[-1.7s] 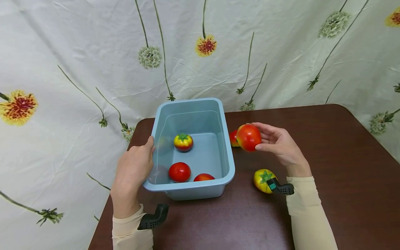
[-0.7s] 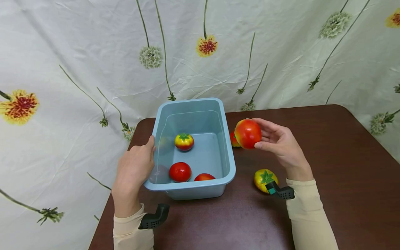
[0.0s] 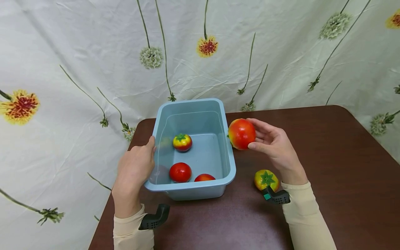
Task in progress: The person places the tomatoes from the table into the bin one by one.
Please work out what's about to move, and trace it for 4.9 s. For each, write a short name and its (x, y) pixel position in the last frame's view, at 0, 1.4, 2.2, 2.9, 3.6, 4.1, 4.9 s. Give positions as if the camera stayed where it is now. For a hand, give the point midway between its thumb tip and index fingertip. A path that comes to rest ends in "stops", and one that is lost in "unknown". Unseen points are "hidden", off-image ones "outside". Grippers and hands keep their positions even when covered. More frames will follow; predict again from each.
red tomato with yellow-green top: (241, 134) (209, 139) stops
yellow-topped red tomato with green leaves: (266, 181) (266, 181) (266, 181) (267, 182) (258, 166) (254, 156) (253, 157)
right hand: (239, 132) (228, 137) (245, 147) (250, 168) (247, 157) (249, 150) (246, 155)

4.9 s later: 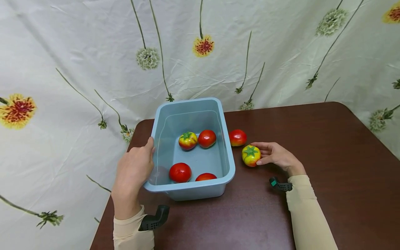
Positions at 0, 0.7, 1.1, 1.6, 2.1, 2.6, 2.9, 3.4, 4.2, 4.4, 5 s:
yellow-topped red tomato with green leaves: (251, 156) (253, 145) (256, 137) (253, 133) (248, 131) (240, 134) (230, 137) (222, 138) (193, 155) stops
right hand: (245, 154) (249, 142) (251, 135) (249, 131) (244, 129) (237, 132) (227, 135) (224, 137) (234, 131) (236, 129) (236, 133)

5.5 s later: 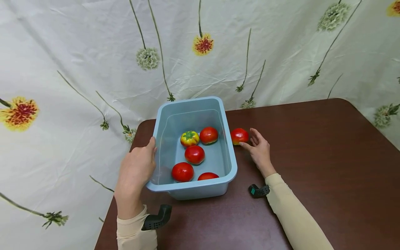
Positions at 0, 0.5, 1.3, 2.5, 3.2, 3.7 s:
red tomato with yellow patch: (239, 136) (239, 136) (241, 135) (247, 117) (234, 120) (223, 127)
right hand: (238, 135) (235, 135) (235, 135) (245, 117) (231, 120) (219, 127)

